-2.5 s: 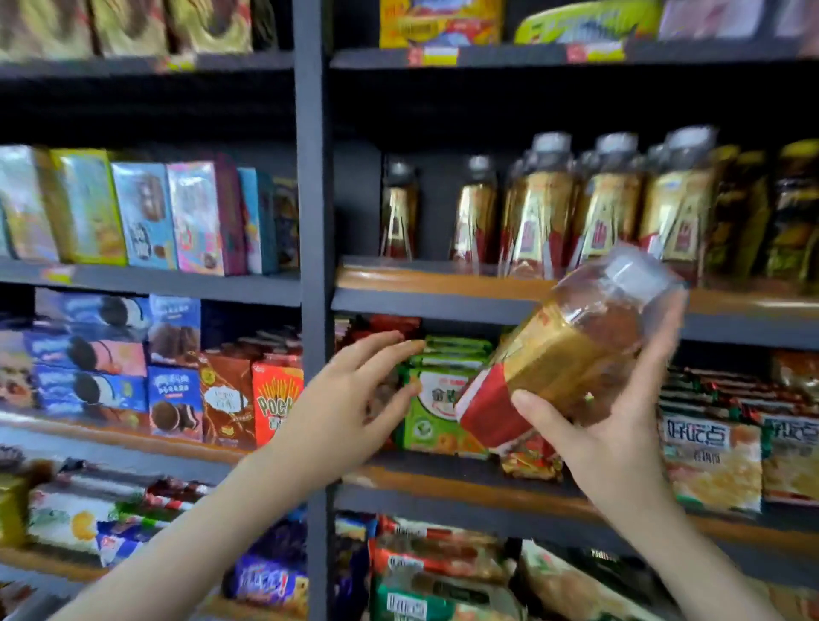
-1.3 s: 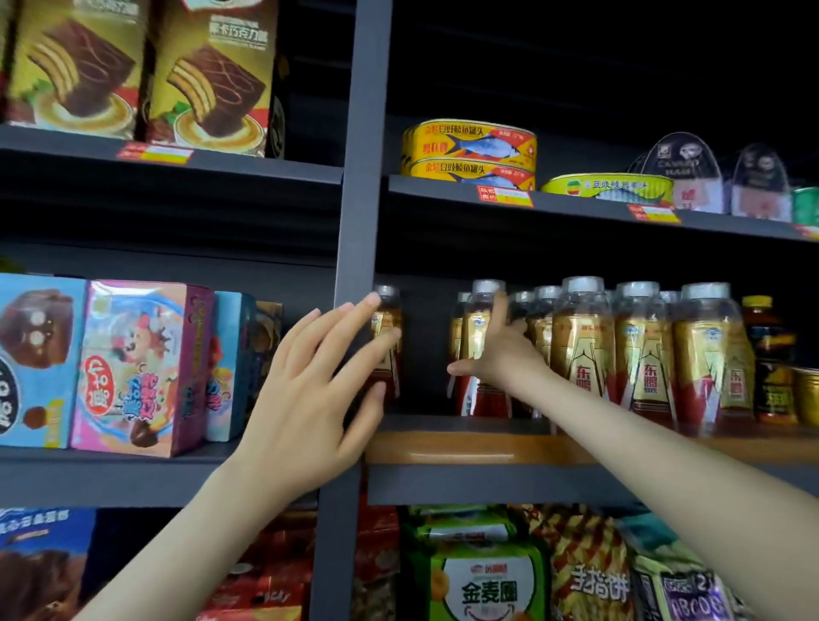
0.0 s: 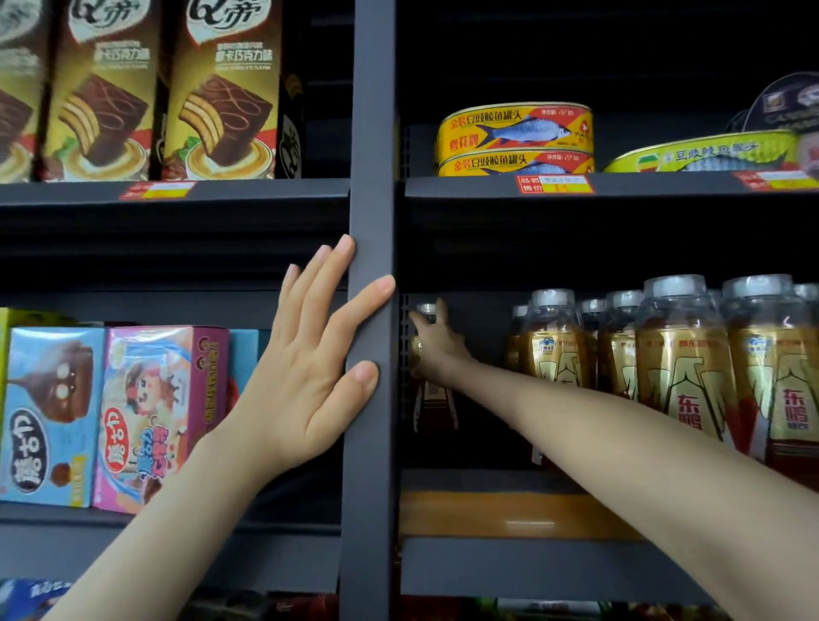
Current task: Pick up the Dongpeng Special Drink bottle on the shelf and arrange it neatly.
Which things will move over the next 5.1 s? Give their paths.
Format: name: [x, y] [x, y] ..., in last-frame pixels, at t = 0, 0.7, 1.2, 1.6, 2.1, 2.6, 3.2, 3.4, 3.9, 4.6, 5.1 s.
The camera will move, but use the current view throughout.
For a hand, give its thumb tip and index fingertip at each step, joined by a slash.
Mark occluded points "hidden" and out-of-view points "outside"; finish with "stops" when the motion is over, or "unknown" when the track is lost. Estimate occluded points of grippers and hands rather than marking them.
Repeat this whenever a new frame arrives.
Dongpeng drink bottle with clear cap: [433, 369] [462, 335] hidden hidden hidden hidden hidden hidden hidden outside [618, 340]
left hand: [377, 344]/[388, 270] [375, 362]/[369, 289] unknown
right hand: [415, 356]/[406, 310] [464, 364]/[422, 269] unknown

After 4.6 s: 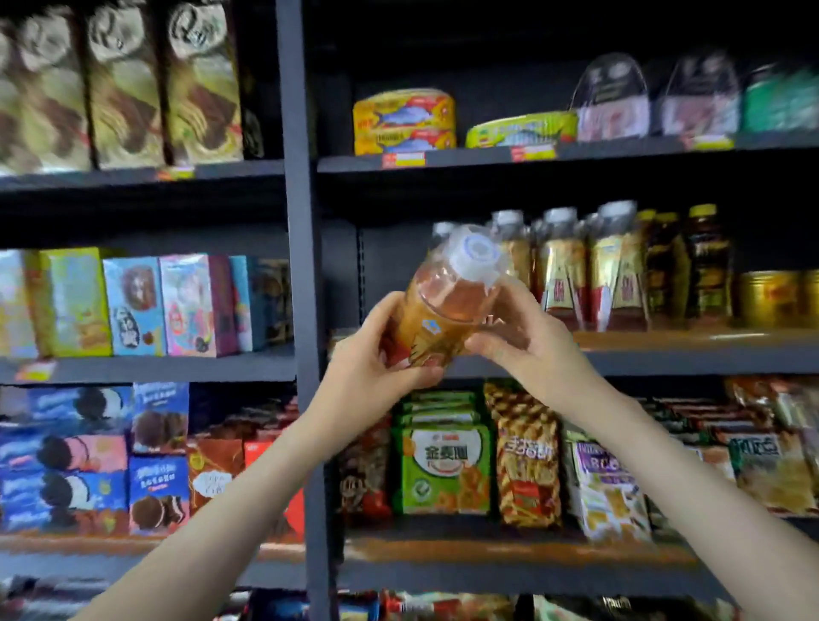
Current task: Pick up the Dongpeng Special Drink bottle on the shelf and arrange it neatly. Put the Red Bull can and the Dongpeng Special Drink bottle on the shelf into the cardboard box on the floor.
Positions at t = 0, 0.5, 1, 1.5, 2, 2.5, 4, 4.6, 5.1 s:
Dongpeng drink bottle with clear cap: [442, 307] [434, 253] [452, 277] [455, 272] [543, 274] hidden hidden hidden hidden
left hand: [439, 372]/[415, 297] [455, 283]/[432, 261] [460, 307]/[458, 296] [457, 313]/[446, 247] [773, 352]/[766, 296] outside outside outside outside
right hand: [458, 331]/[467, 270] [483, 303]/[492, 226] [502, 310]/[507, 231] [520, 293]/[505, 235] [818, 310]/[805, 254] outside outside outside outside

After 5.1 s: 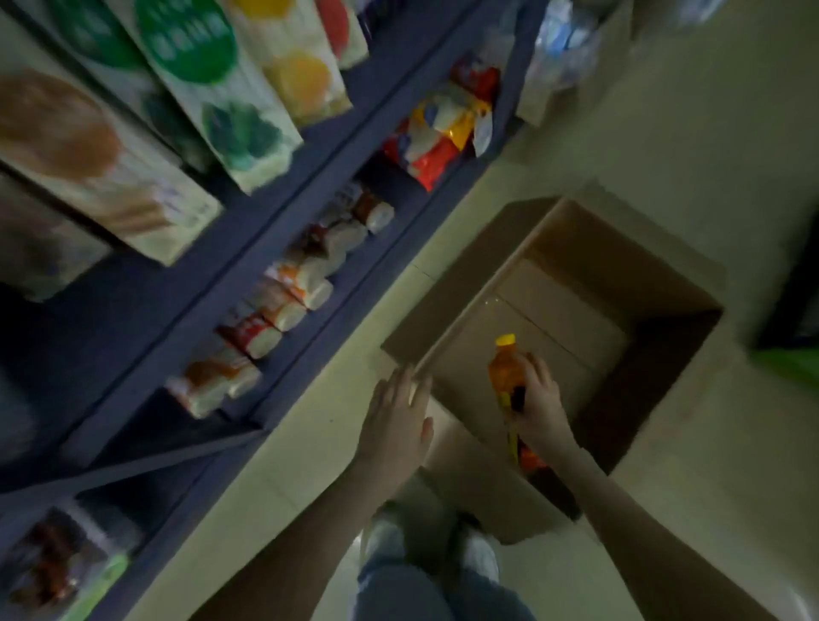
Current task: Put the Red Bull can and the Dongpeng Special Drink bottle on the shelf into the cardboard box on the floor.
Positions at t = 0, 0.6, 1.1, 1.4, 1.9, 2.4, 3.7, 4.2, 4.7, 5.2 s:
amber drink bottle with yellow cap: [518, 403] [484, 406] hidden hidden hidden hidden hidden hidden [500, 414] [500, 414]
left hand: [435, 409]/[429, 359] [434, 380]/[430, 347] unknown
right hand: [506, 408]/[515, 350] [475, 390]/[489, 344] unknown

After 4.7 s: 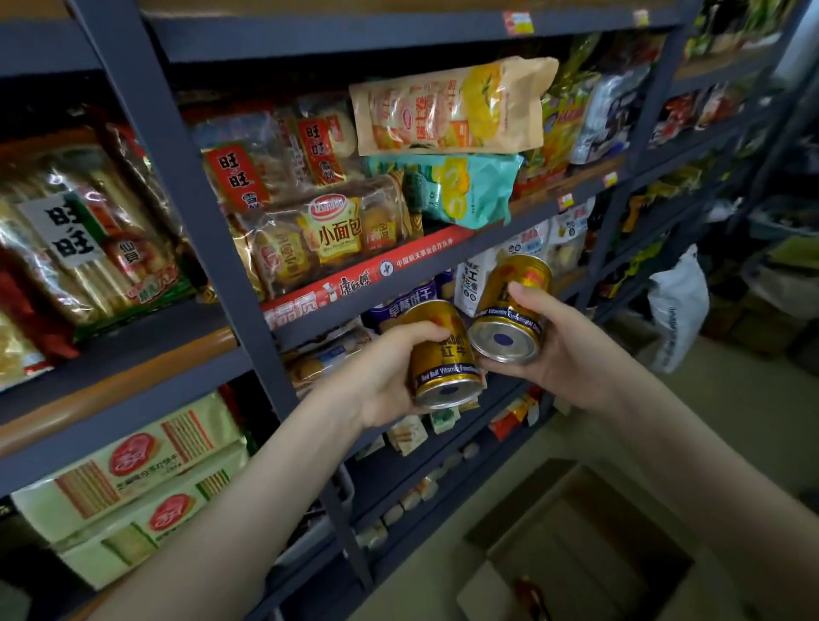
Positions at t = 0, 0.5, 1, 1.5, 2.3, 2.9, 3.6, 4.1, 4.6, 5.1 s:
gold Red Bull can: [439, 355] [565, 368] [685, 413] [592, 491] [563, 562] hidden hidden hidden hidden hidden
gold Red Bull can: [511, 309] [636, 364] [740, 400] [645, 491] [581, 577] hidden hidden hidden hidden hidden
left hand: [456, 335]/[456, 338] [588, 335]/[573, 361] [696, 384]/[705, 405] [611, 472]/[600, 474] [569, 549]/[562, 531] [525, 252]/[509, 227] outside outside outside [539, 66]/outside
right hand: [503, 289]/[485, 293] [643, 335]/[609, 348] [760, 366]/[721, 383] [646, 468]/[642, 478] [586, 558]/[604, 554] [545, 252]/[540, 227] outside outside outside outside

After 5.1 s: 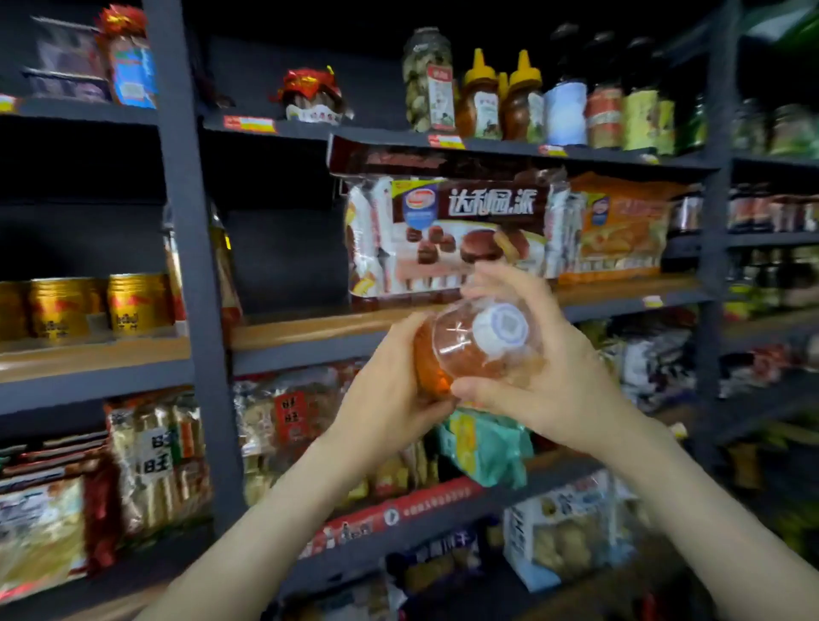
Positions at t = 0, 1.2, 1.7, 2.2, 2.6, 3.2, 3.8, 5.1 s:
Dongpeng drink bottle with clear cap: [471, 348] outside outside outside stops
Dongpeng drink bottle with clear cap: [179, 266] [179, 266] [179, 266] [179, 266] [179, 266] [167, 246] [261, 254] outside
left hand: [469, 393]/[451, 305] outside outside outside [333, 436]/[319, 403] [225, 340]/[204, 273] [225, 340]/[204, 272] outside
right hand: [449, 383]/[474, 266] outside outside outside [371, 421]/[368, 369] [195, 283]/[212, 203] [262, 287]/[255, 193] outside

